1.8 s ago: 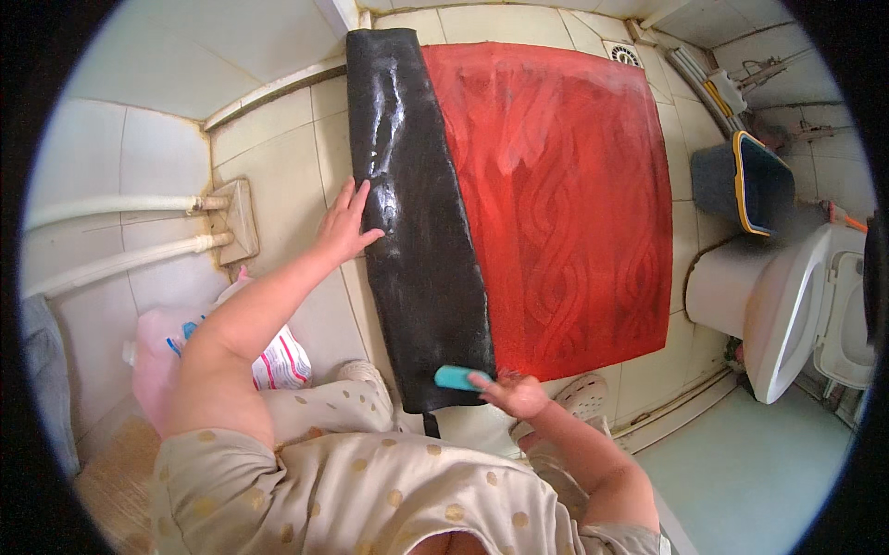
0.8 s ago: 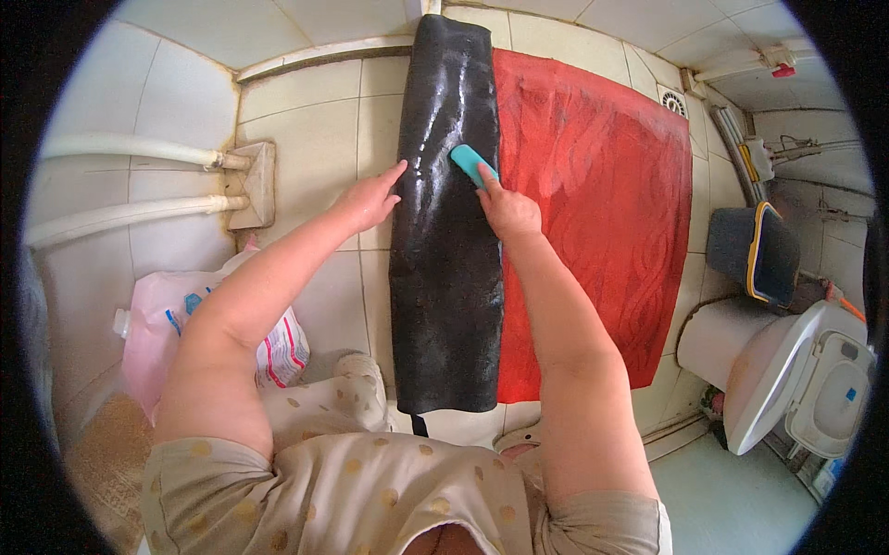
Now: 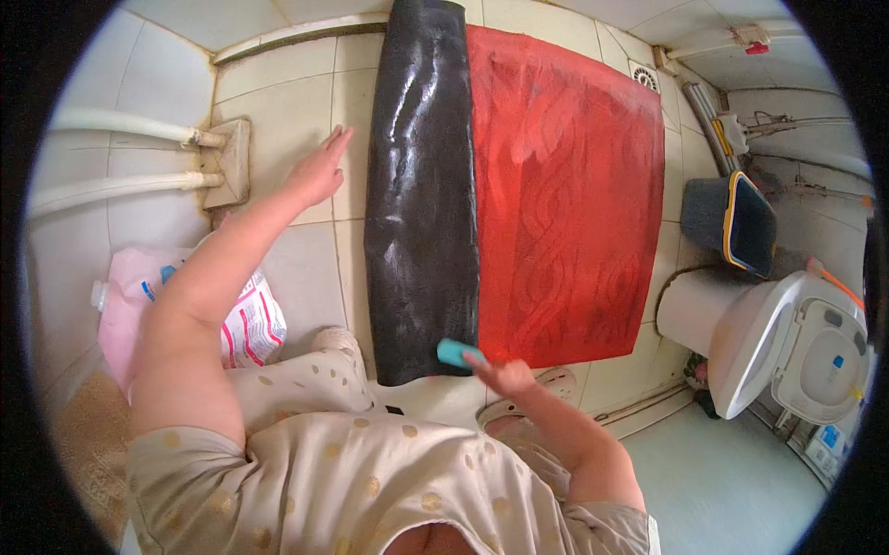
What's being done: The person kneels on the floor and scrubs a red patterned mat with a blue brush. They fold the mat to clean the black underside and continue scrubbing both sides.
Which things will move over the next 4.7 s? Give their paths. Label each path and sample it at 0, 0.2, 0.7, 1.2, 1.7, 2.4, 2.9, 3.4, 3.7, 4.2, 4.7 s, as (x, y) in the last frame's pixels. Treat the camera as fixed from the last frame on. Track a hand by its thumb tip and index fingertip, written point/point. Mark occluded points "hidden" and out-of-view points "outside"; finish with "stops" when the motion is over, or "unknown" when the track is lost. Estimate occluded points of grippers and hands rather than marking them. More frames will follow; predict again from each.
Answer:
turquoise scrub brush: (465, 357) (476, 254) (475, 386) (509, 358) (431, 283) (383, 181) (375, 286) (361, 180) (361, 180) (364, 218) (441, 198)
left hand: (332, 170)/(348, 127) (329, 172)/(344, 133) (350, 172)/(367, 138) (410, 248)/(418, 235) (469, 277)/(481, 247) (394, 207)/(425, 206) (380, 310)/(404, 307) (404, 159)/(410, 143) (324, 166)/(335, 161) (325, 229)/(341, 218) (402, 209)/(432, 191)
right hand: (481, 358)/(470, 339) (485, 276)/(479, 252) (494, 407)/(482, 379) (522, 364)/(502, 365) (463, 310)/(454, 309) (639, 425)/(640, 396) (629, 430)/(623, 411) (626, 430)/(623, 406) (621, 429)/(619, 408) (620, 436)/(620, 414) (616, 449)/(616, 426)

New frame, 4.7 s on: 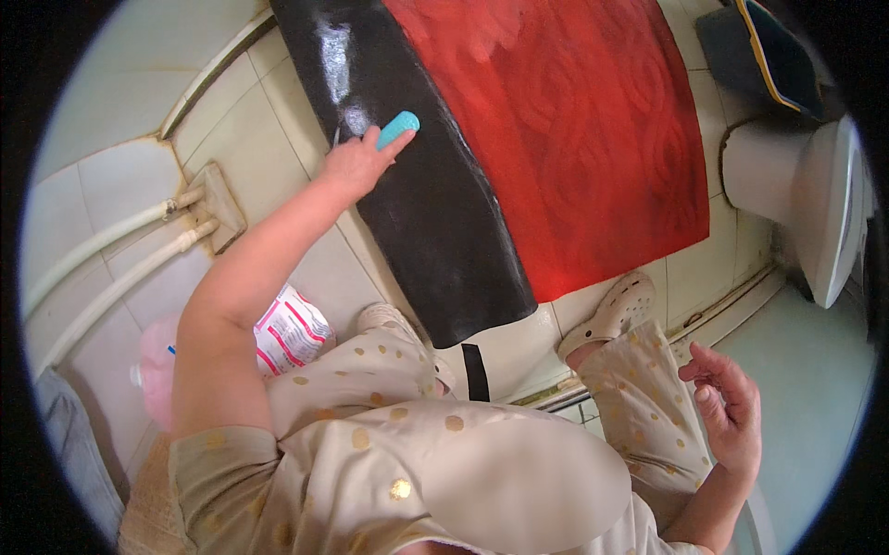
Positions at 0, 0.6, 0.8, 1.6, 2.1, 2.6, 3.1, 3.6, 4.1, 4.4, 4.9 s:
turquoise scrub brush: (385, 139) (491, 296) (483, 187) (464, 328) (454, 334) (451, 333) (447, 317) (405, 24) outside outside (308, 4)
left hand: (387, 164)/(408, 132) (494, 298)/(518, 289) (484, 205)/(508, 171) (461, 342)/(471, 335) (437, 339)/(452, 333) (437, 340)/(445, 333) (442, 331)/(446, 323) (425, 55)/(420, 24) outside (385, 21)/outside (331, 33)/(318, 8)
right hand: (696, 388)/(696, 352) (708, 393)/(693, 349) (702, 390)/(683, 351) (705, 400)/(683, 349) (718, 402)/(694, 356) (724, 390)/(698, 352) (720, 376)/(695, 343) (714, 359)/(689, 331) (704, 356)/(689, 333) (697, 359)/(686, 340) (698, 363)/(686, 339)

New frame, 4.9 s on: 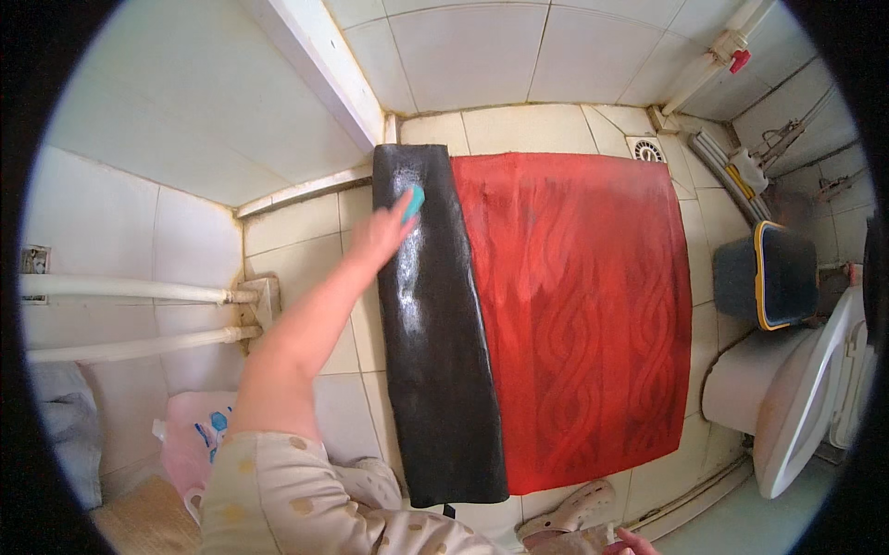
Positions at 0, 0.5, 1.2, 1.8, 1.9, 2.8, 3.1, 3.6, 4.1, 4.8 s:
turquoise scrub brush: (407, 210) (424, 320) (476, 336) (441, 328) (446, 415) (403, 274) (412, 264) (378, 350) (394, 353) (372, 392)
red mat with black underside: (536, 312) (536, 312) (536, 312) (536, 312) (536, 312) (536, 312) (536, 312) (536, 312) (535, 335) (531, 343)
left hand: (411, 223)/(407, 192) (422, 339)/(436, 304) (469, 353)/(484, 322) (438, 348)/(449, 318) (440, 433)/(460, 413) (407, 288)/(409, 256) (417, 279)/(417, 247) (389, 364)/(375, 328) (418, 351)/(404, 335) (400, 365)/(410, 352)
right hand: (625, 551)/(621, 535) outside/(618, 542) outside/(614, 550) outside/(591, 539) outside/(582, 540) (574, 554)/(577, 535) (571, 554)/(576, 535) (510, 413)/(526, 398) (466, 397)/(477, 382) (441, 376)/(417, 385)

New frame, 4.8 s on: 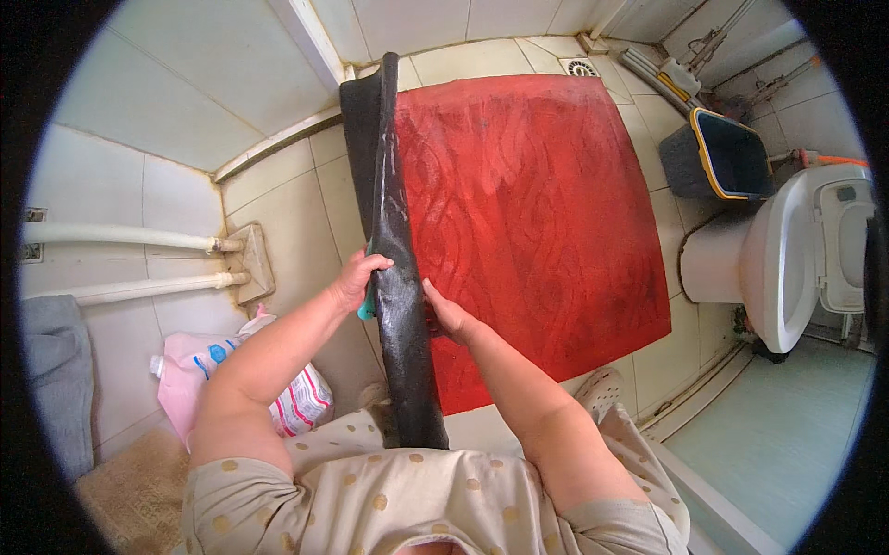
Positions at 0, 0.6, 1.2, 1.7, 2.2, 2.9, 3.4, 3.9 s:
turquoise scrub brush: (367, 298) (390, 265) (404, 252) (517, 252) (563, 327) (601, 270) (465, 269) (500, 123)
red mat with black underside: (507, 236) (513, 236) (550, 225) (561, 223) (562, 224) (510, 214) (510, 200) (510, 200)
left hand: (389, 263)/(397, 254) (414, 257)/(407, 258) (417, 230)/(415, 241) (520, 254)/(506, 240) (491, 246)/(466, 237) (403, 175)/(391, 162) (392, 328)/(373, 273) (398, 335)/(368, 286)
right hand: (429, 278)/(408, 299) (540, 244)/(542, 244) (640, 213)/(647, 200) (514, 289)/(510, 283) (558, 337)/(550, 344) (606, 276)/(586, 277) (479, 294)/(474, 260) (500, 144)/(503, 131)

